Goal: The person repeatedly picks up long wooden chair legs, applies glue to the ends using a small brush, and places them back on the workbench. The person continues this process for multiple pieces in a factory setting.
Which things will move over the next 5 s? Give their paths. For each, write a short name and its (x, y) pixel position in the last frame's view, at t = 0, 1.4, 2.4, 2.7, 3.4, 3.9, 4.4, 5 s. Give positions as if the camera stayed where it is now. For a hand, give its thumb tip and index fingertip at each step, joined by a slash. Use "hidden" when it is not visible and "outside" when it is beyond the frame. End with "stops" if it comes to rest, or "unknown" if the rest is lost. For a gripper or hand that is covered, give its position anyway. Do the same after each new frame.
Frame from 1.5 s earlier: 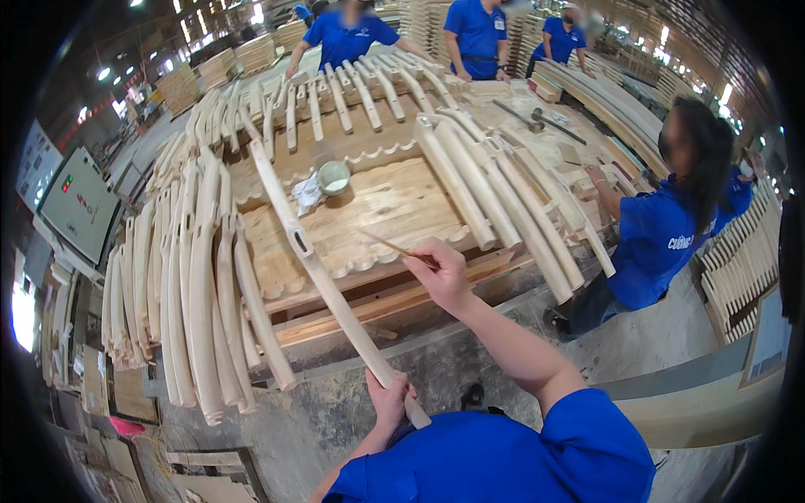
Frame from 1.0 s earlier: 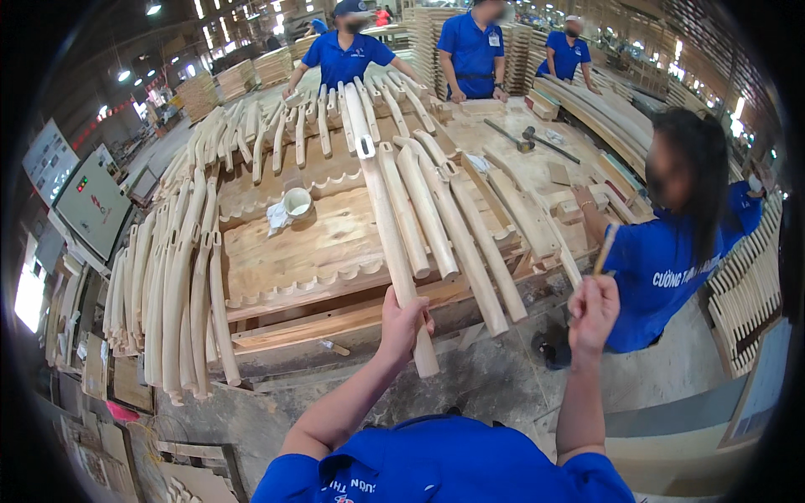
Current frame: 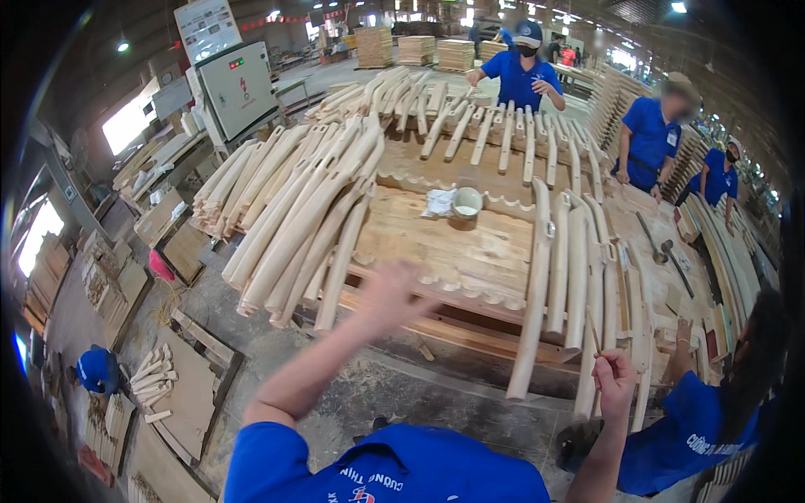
thin wooden glue brush: (595, 340) (421, 196) (477, 184) (474, 199) (466, 191) (459, 202) (426, 202) (418, 206)
long curved wooden chair leg: hidden (400, 274) (389, 273) (362, 254) (382, 264) (375, 278) (380, 271) (382, 280)
left hand: (433, 300)/(419, 265) (386, 387)/(380, 349) (376, 366)/(377, 351) (324, 343)/(315, 307) (348, 359)/(338, 313) (332, 366)/(347, 393) (342, 367)/(365, 379) (357, 371)/(372, 369)
right hand: (601, 359)/(600, 358) (407, 212)/(413, 218) (455, 184)/(456, 192) (459, 195)/(459, 202) (451, 190)/(451, 196) (444, 201)/(446, 208) (410, 208)/(412, 214) (407, 207)/(409, 217)

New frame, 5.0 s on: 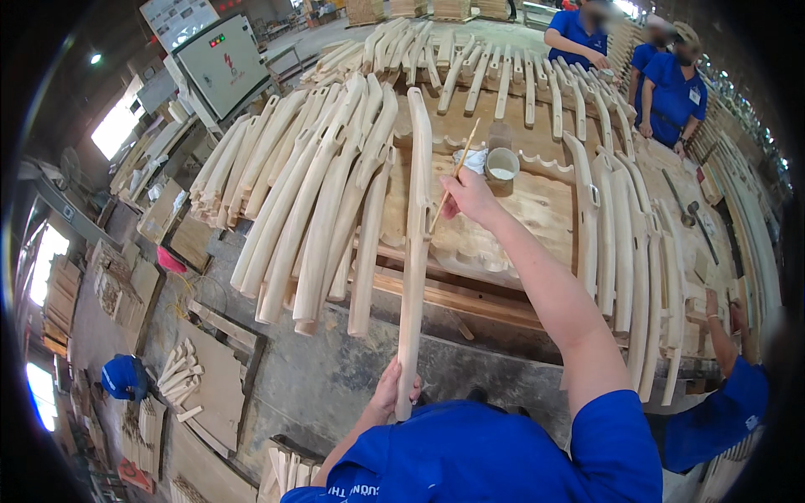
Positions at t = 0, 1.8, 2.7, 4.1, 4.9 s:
thin wooden glue brush: (455, 175) (518, 167) (520, 188) (458, 208) (461, 213)
long curved wooden chair leg: (415, 258) (417, 241) (416, 250) (419, 255) (418, 257)
left hand: (397, 361)/(411, 356) (369, 344)/(408, 339) (395, 362)/(417, 375) (396, 359)/(423, 379) (396, 359)/(422, 380)
right hand: (443, 177)/(445, 188) (532, 167)/(531, 165) (529, 192)/(532, 194) (469, 211)/(477, 211) (467, 213)/(474, 215)

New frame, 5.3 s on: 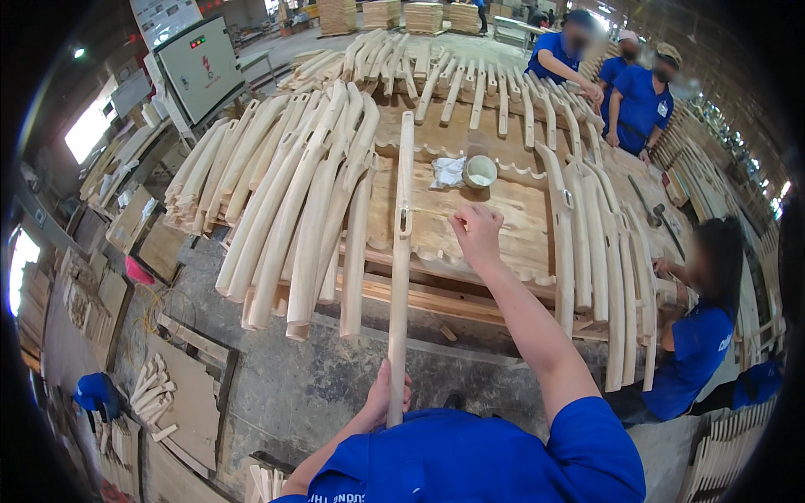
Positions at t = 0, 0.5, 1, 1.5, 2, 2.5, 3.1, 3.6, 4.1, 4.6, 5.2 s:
thin wooden glue brush: (445, 215) (445, 220) (451, 225) (442, 212) (428, 180) (424, 193) (443, 188) (502, 168) (502, 189) (499, 192) (446, 208)
right hand: (452, 219)/(459, 220) (448, 224)/(455, 224) (453, 231)/(459, 230) (452, 215)/(454, 215) (419, 214)/(420, 214) (421, 203)/(423, 205) (464, 182)/(464, 179) (509, 167)/(508, 168) (511, 193)/(513, 192) (504, 195)/(507, 195) (455, 211)/(460, 213)

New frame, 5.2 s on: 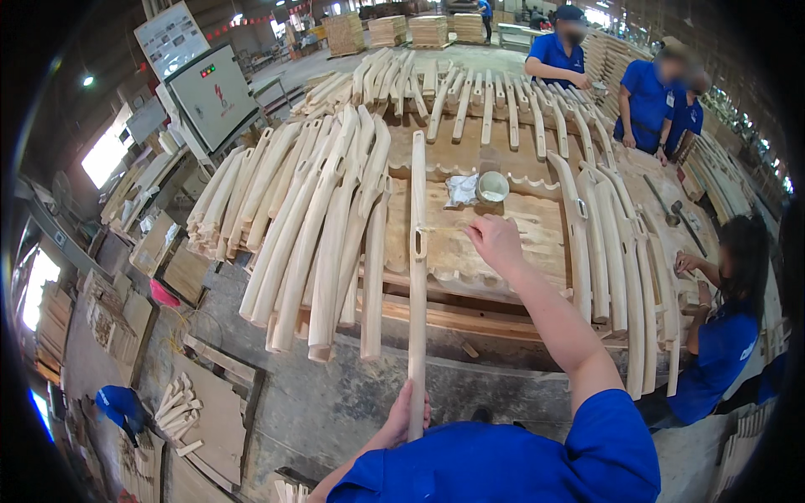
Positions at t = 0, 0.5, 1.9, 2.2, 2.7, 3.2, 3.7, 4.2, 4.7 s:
thin wooden glue brush: (459, 228) (463, 248) (416, 228) (456, 172) (624, 313) (737, 407) (725, 430) (677, 388) (675, 373)
long curved wooden chair leg: (418, 279) (417, 280) (423, 285) (428, 285) (469, 250) (673, 311) (670, 308) (663, 317) (663, 317)
left hand: (406, 382)/(427, 399) (405, 381)/(426, 399) (412, 381)/(428, 395) (419, 386)/(429, 393) (475, 399)/(470, 387) (666, 380)/(658, 374) (669, 354)/(662, 360) (611, 381)/(610, 381) (634, 356)/(630, 357)
right hand: (467, 230)/(473, 231) (470, 248)/(475, 247) (425, 207)/(428, 206) (430, 204)/(430, 204) (627, 313)/(625, 318) (726, 421)/(721, 426) (713, 441)/(708, 446) (659, 395)/(660, 401) (652, 387)/(658, 393)

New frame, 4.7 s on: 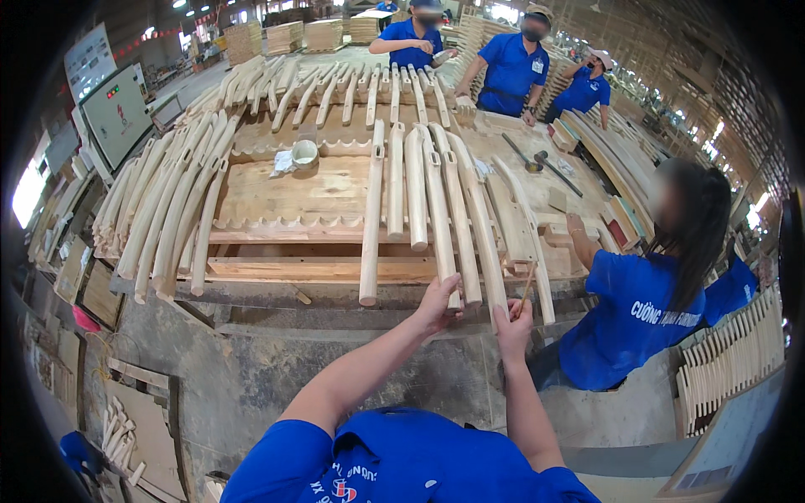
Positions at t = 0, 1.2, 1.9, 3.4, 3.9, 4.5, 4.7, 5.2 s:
thin wooden glue brush: (526, 289) (557, 329) (562, 321) (300, 266) (297, 257) (294, 256) (321, 257) (340, 257)
short slotted wooden chair piece: hidden hidden hidden hidden (143, 136) (223, 200) (240, 174) (241, 194)
left hand: (459, 274)/(460, 278) (422, 223)/(428, 241) (401, 222)/(405, 238) (156, 185)/(152, 182) (142, 170)/(137, 163) (154, 214)/(176, 192) (168, 205)/(193, 179) (213, 271)/(211, 243)
right hand: (499, 308)/(511, 314) (531, 334)/(537, 341) (531, 324)/(537, 329) (291, 295)/(293, 297) (290, 283)/(294, 287) (302, 283)/(303, 283) (326, 285)/(324, 286) (350, 289)/(346, 289)

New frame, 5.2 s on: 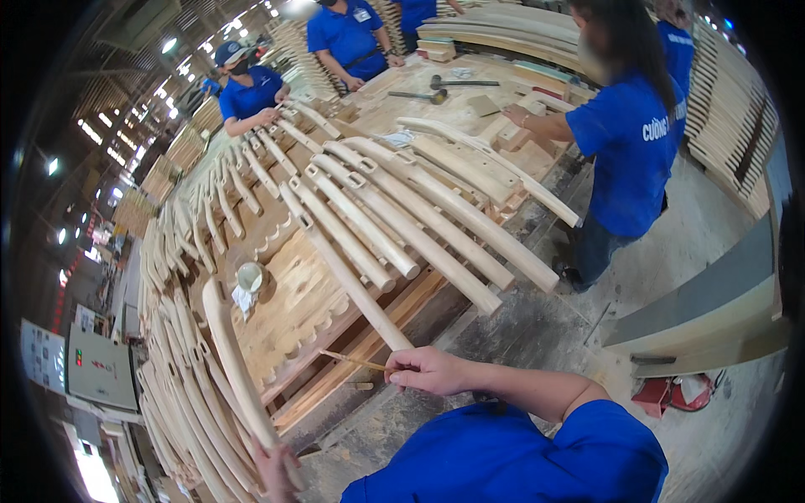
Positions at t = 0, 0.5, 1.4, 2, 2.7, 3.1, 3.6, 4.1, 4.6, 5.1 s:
thin wooden glue brush: (358, 362) (325, 382) (241, 267) (257, 273) (271, 272) (279, 279) (276, 272) (273, 275) (256, 299) (248, 317)
short slotted wooden chair piece: (237, 371) (286, 392) (305, 378) (300, 379) (296, 380) (296, 383) stops
left hand: (280, 448)/(257, 428) (322, 434)/(319, 426) (338, 423)/(349, 407) (335, 424)/(349, 408) (330, 422)/(346, 408) (333, 422)/(346, 408) (328, 422)/(346, 408) (340, 422)/(355, 413) stops
right hand: (394, 380)/(390, 380) (355, 399)/(355, 400) (247, 255)/(253, 251) (250, 261)/(253, 258) (282, 268)/(286, 266) (288, 275)/(293, 272) (287, 273)/(291, 269) (284, 268)/(284, 264) (265, 294)/(275, 295) (257, 311)/(264, 304)

